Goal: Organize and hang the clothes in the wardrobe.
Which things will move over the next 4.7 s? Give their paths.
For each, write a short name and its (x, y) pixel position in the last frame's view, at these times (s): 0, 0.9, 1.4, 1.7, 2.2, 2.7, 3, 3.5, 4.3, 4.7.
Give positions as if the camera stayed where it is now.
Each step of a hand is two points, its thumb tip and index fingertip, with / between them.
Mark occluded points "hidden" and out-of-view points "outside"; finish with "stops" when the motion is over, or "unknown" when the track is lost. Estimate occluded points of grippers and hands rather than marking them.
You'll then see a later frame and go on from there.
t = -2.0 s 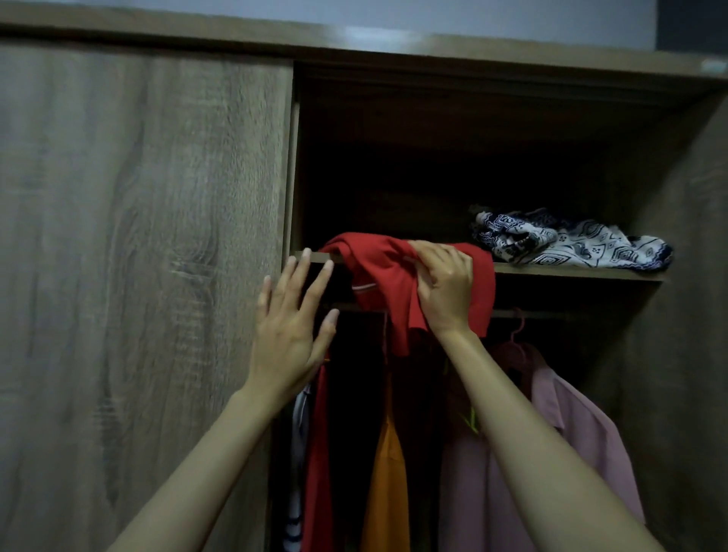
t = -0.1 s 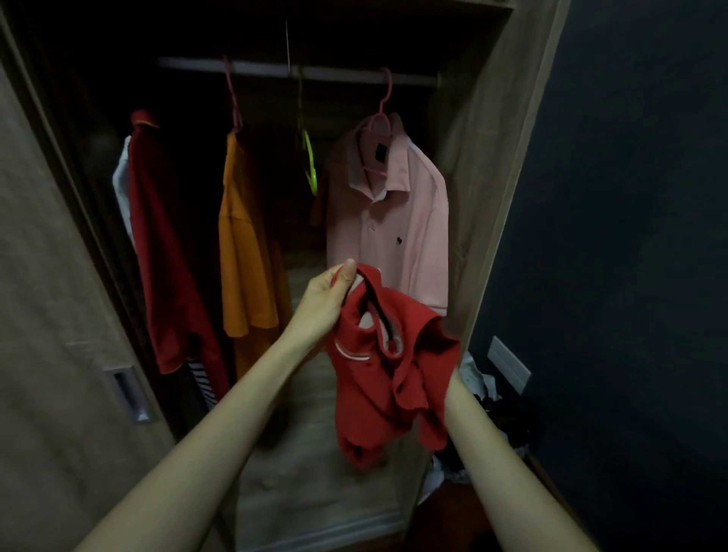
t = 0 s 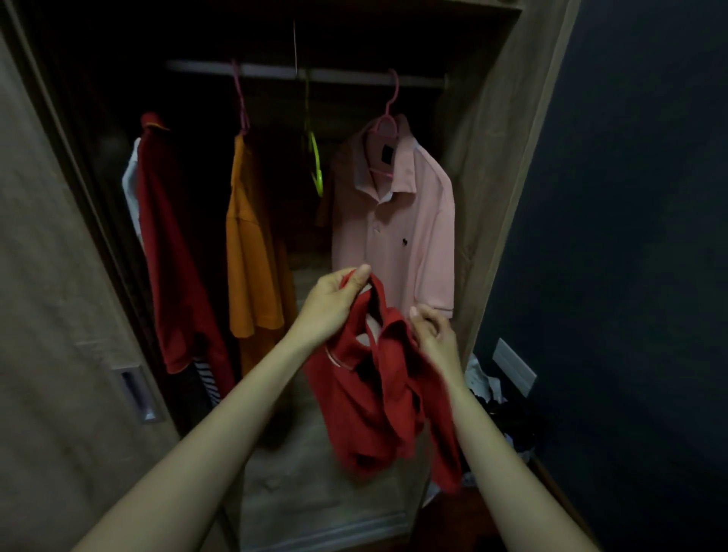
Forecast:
red polo shirt: (381, 381) (338, 390) (345, 379) (298, 368) (195, 321) (189, 312) (195, 308) (190, 298) (283, 361) (300, 379)
lime green plastic hanger: (314, 157) (314, 157) (314, 157) (314, 157) (314, 157) (284, 131) (290, 131) (288, 124) (438, 253) (445, 303)
left hand: (369, 264)/(363, 294) (322, 290)/(322, 289) (296, 258)/(303, 265) (268, 212)/(276, 217) (203, 188)/(214, 194) (176, 182)/(186, 186) (182, 185)/(193, 188) (182, 181)/(193, 184) (263, 197)/(260, 204) (311, 208)/(306, 214)
right hand: (411, 314)/(413, 306) (417, 279)/(407, 279) (409, 255)/(400, 256) (358, 236)/(355, 228) (303, 150)/(316, 119) (317, 152)/(314, 129) (309, 154)/(318, 142) (311, 140)/(320, 132) (533, 303)/(515, 277) (552, 345)/(512, 312)

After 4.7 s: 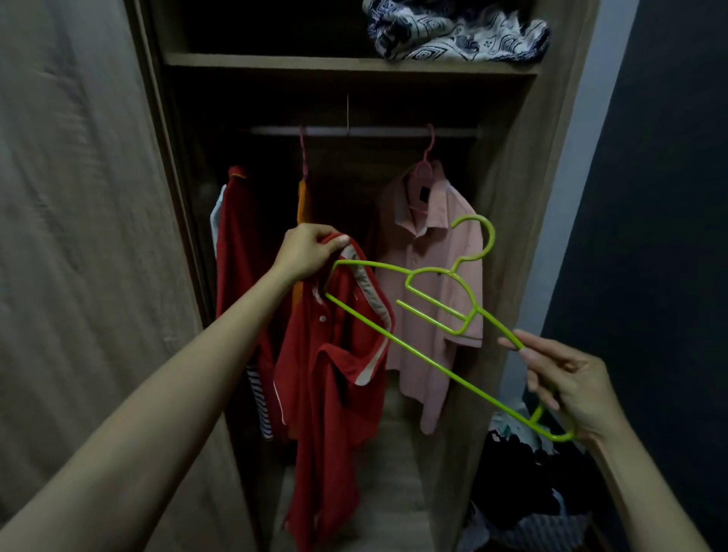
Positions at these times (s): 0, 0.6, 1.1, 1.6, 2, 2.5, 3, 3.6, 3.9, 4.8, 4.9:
red polo shirt: (328, 381) (357, 388) (337, 351) (310, 334) (310, 338) (338, 334) (347, 327) (357, 332) (359, 327) (355, 345) (356, 346)
lime green plastic hanger: (438, 313) (424, 291) (405, 249) (368, 222) (341, 214) (320, 208) (333, 195) (349, 210) (339, 216) (367, 235) (374, 239)
left hand: (346, 238)/(342, 243) (392, 247)/(386, 246) (377, 221)/(371, 221) (335, 195)/(336, 197) (309, 189)/(314, 187) (286, 193)/(296, 181) (299, 187)/(310, 172) (336, 181)/(344, 175) (326, 189)/(336, 181) (356, 203)/(362, 193) (366, 209)/(373, 198)
right hand: (537, 359)/(514, 332) (518, 325)/(500, 307) (488, 295)/(491, 281) (406, 346)/(392, 333) (402, 324)/(394, 314) (475, 276)/(468, 266) (481, 257)/(474, 249) (496, 264)/(485, 251) (507, 253)/(494, 243) (452, 231)/(449, 236) (430, 233)/(427, 226)

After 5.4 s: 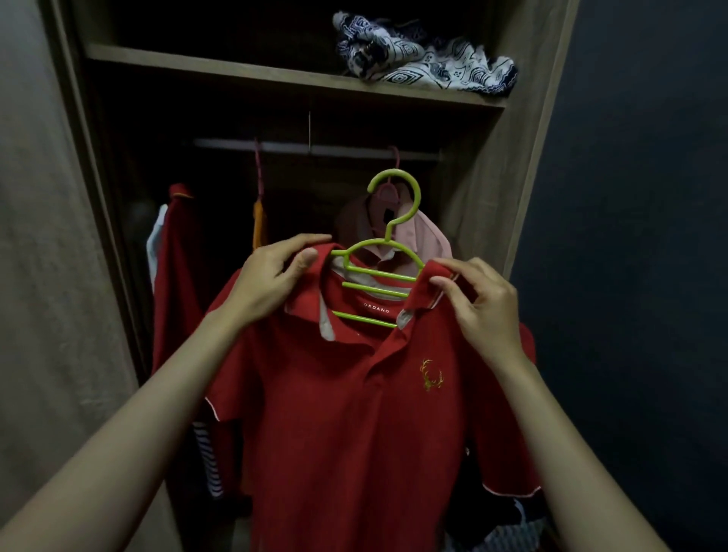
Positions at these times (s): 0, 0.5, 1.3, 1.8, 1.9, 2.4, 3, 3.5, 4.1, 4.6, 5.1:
red polo shirt: (358, 410) (381, 415) (432, 383) (333, 330) (323, 322) (309, 304) (313, 308) (302, 303) stops
lime green plastic hanger: (379, 282) (389, 287) (426, 249) (331, 200) (320, 190) (286, 177) (286, 187) (285, 184) (285, 184) hidden hidden
wooden sliding wardrobe door: (59, 307) (59, 307) (59, 307) (59, 307) (59, 307) (59, 307) (59, 307) (59, 307) (59, 307) outside outside
left hand: (317, 249)/(329, 239) (330, 259)/(334, 259) (260, 244)/(258, 211) (141, 203)/(104, 151) (133, 201)/(89, 149) (122, 194)/(67, 149) (119, 194)/(69, 150) (118, 208)/(74, 166) (91, 302)/(64, 263) (55, 349)/(29, 311) (58, 352)/(32, 313)
right hand: (438, 277)/(438, 258) (479, 314)/(466, 311) (504, 286)/(496, 291) (359, 241)/(358, 243) (345, 231)/(346, 233) (312, 205)/(315, 211) (312, 222)/(318, 210) (310, 230)/(312, 215) (199, 357)/(203, 332) (113, 441)/(160, 401) (141, 447)/(177, 419)

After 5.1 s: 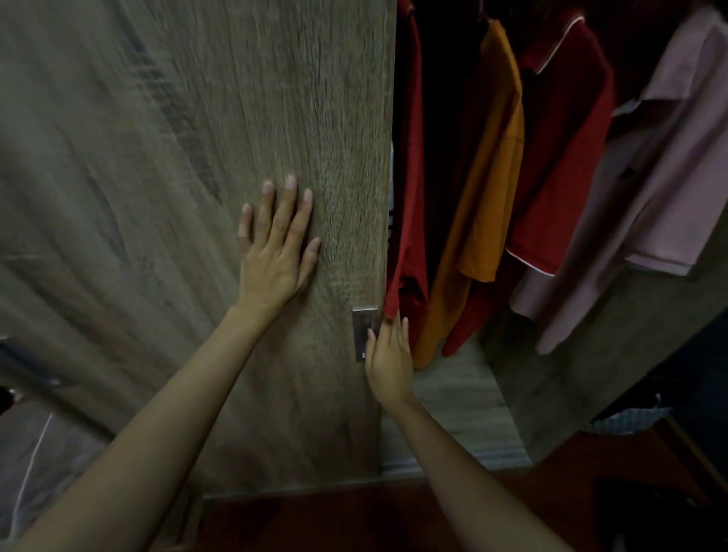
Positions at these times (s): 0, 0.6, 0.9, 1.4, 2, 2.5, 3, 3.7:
wooden sliding wardrobe door: (205, 216) (288, 219) (360, 213) (472, 194) (602, 174) (669, 172) (689, 179) (715, 175)
left hand: (314, 232)/(300, 186) (390, 247)/(394, 207) (445, 256)/(459, 218) (539, 258)/(558, 218) (636, 256)/(656, 209) (697, 256)/(722, 208) (720, 254)/outside (721, 254)/outside
right hand: (372, 329)/(392, 304) (444, 325)/(480, 300) (496, 325)/(539, 297) (566, 316)/(609, 296) (638, 310)/(695, 294) (685, 305)/outside (706, 302)/outside (711, 301)/outside

